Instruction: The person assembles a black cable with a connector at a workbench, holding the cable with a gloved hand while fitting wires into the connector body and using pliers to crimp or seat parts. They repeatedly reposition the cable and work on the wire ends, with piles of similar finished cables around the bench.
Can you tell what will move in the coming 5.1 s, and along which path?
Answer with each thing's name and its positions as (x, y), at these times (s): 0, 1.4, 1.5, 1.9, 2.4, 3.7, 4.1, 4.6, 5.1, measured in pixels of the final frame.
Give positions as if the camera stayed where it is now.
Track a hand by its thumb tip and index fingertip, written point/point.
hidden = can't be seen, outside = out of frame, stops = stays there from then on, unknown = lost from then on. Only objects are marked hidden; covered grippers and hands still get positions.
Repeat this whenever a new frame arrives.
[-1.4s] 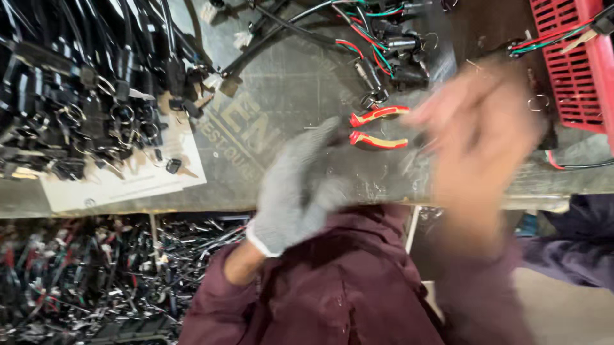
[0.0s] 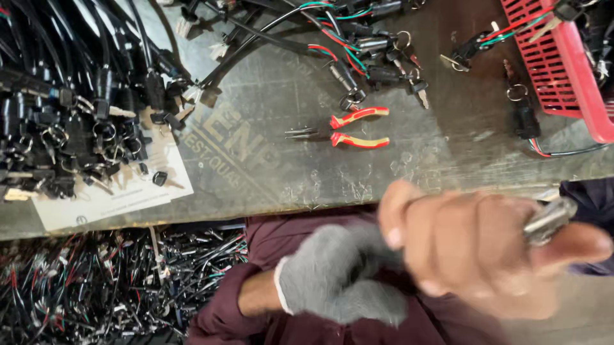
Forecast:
red and yellow pliers: (342, 131) (342, 131) (342, 131) (342, 131) (342, 131) (337, 131) (405, 163) (326, 181) (327, 188)
black cable with key switch: (398, 254) (263, 188) (255, 177) (262, 155) (276, 152) (258, 114) (318, 130) (334, 141) (309, 135)
left hand: (380, 290)/(382, 251) (318, 197)/(307, 171) (315, 196)/(302, 160) (313, 185)/(293, 147) (313, 188)/(299, 158) (283, 176)/(289, 163) (301, 200)/(315, 178) (283, 215)/(286, 192) (311, 213)/(286, 167)
right hand: outside/(503, 280) (331, 190)/(319, 172) (330, 191)/(321, 170) (322, 188)/(322, 164) (325, 187)/(318, 176) (319, 161)/(343, 121) (370, 166)/(358, 164) (309, 176)/(325, 166) (318, 193)/(322, 174)

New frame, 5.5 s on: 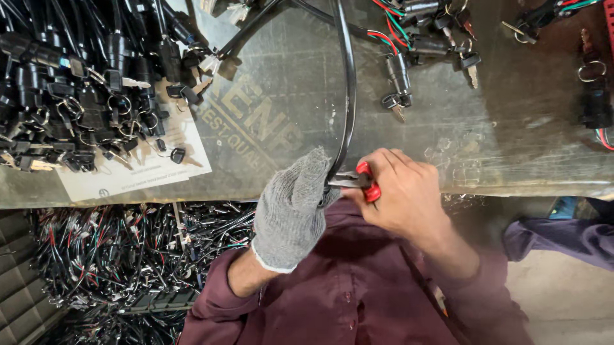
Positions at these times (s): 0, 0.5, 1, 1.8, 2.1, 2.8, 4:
red and yellow pliers: (364, 181) (361, 177) (351, 161) (359, 129) stops
black cable with key switch: (349, 115) (372, 113) (357, 109) (3, 7) stops
black cable with key switch: (353, 30) (353, 30) (353, 30) (429, 73) (424, 111) (287, 180) (271, 192)
left hand: (323, 198)/(321, 158) (337, 210)/(331, 153) (316, 183)/(298, 132) (374, 180)/(363, 133) (333, 178)/(341, 157) (358, 232)/(372, 212) (326, 191)/(318, 169)
right hand: (350, 185)/(366, 170) (338, 175)/(362, 168) (346, 165)/(351, 146) (383, 121)/(384, 121) (392, 147)/(350, 168) (384, 231)/(389, 196) (341, 183)/(335, 149)

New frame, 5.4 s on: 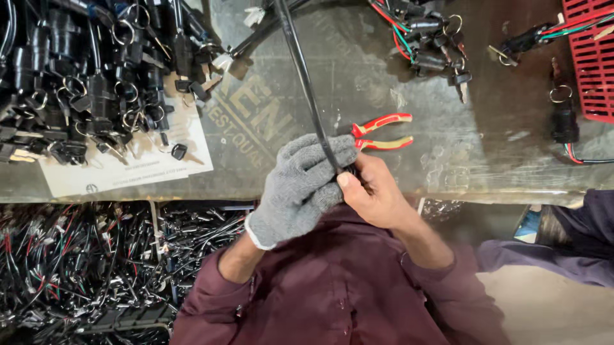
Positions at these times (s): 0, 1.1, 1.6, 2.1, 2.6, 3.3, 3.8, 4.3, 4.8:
red and yellow pliers: (363, 137) (363, 143) (358, 169) (354, 173) (364, 185) (358, 180) (357, 182) (370, 137) (374, 130)
black cable with key switch: (315, 115) (362, 102) (433, 146) (382, 124) (396, 126) (410, 176) (404, 125) (221, 108) (68, 4)
black cable with key switch: (420, 26) (420, 26) (420, 26) (420, 26) (420, 26) (420, 26) (420, 26) (420, 26) (354, 98)
left hand: (344, 194)/(350, 158) (317, 171)/(327, 154) (328, 204)/(321, 163) (334, 203)/(316, 148) (331, 199)/(321, 156) (348, 226)/(357, 168) (336, 202)/(329, 142) (239, 160)/(202, 103) (333, 154)/(319, 102)
right hand: (345, 182)/(334, 172) (347, 159)/(372, 121) (341, 169)/(354, 154) (343, 176)/(355, 160) (345, 177)/(372, 172) (331, 175)/(354, 165) (334, 178)/(355, 168) (343, 154)/(371, 115) unknown

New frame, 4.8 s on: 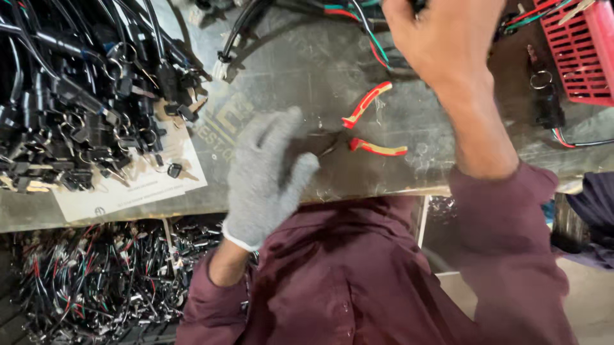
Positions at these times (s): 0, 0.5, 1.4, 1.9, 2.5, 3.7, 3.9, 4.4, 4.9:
black cable with key switch: (331, 105) (281, 171) (266, 204) (402, 249) (260, 184) (250, 192) (245, 159) (238, 165) (258, 183)
left hand: (312, 159)/(294, 112) (331, 225)/(327, 221) (278, 227)/(284, 216) (396, 277)/(402, 256) (308, 184)/(305, 166) (305, 192)/(294, 167) (302, 179)/(282, 141) (309, 185)/(301, 169) (322, 217)/(329, 189)

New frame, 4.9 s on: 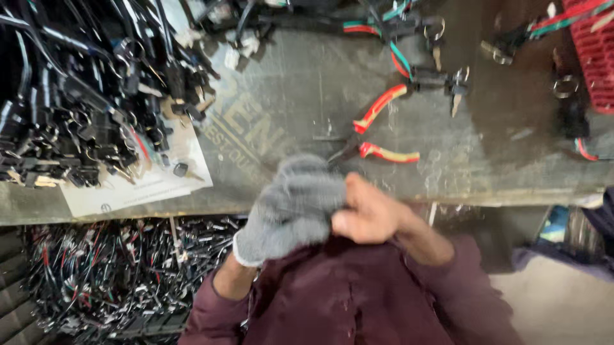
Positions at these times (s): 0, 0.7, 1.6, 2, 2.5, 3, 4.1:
red and yellow pliers: (366, 138) (366, 138) (348, 188) (347, 180) (354, 193) (349, 195) (354, 147)
black cable with key switch: (264, 187) (254, 110) (366, 136) (345, 128) (366, 130) (381, 135) (87, 38)
black cable with key switch: (389, 38) (389, 38) (389, 38) (389, 38) (389, 38) (389, 38) (454, 26)
left hand: (330, 225)/(338, 196) (292, 173)/(298, 153) (313, 212)/(312, 180) (326, 217)/(301, 164) (320, 211)/(308, 170) (330, 224)/(313, 169) (277, 163)/(242, 120)
right hand: (332, 219)/(320, 215) (318, 216)/(332, 149) (320, 178)/(341, 166) (341, 186)/(344, 164) (343, 197)/(357, 180) (323, 191)/(346, 179) (438, 37)/(446, 49)

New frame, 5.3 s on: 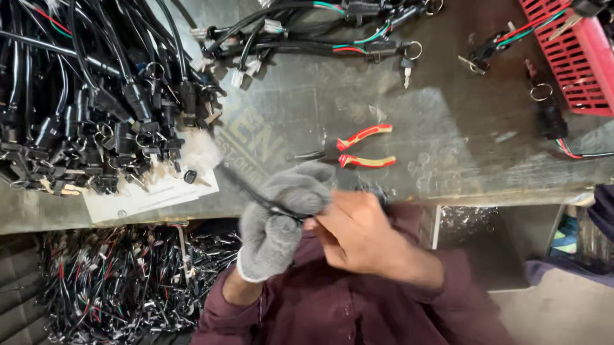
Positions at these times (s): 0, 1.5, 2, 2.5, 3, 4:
red and yellow pliers: (347, 152) (347, 152) (347, 152) (347, 152) (347, 152) (392, 147)
black cable with key switch: (269, 204) (248, 201) (257, 175) (268, 172) (292, 223) (334, 114)
left hand: (290, 214)/(292, 190) (317, 207)/(302, 187) (317, 194)/(300, 164) (333, 210)/(331, 190) (328, 228)/(333, 215) (314, 188)/(320, 169)
right hand: (314, 222)/(311, 208) (332, 202)/(323, 176) (322, 196)/(315, 170) (332, 206)/(327, 200) (333, 230)/(311, 221) (370, 164)/(367, 149)

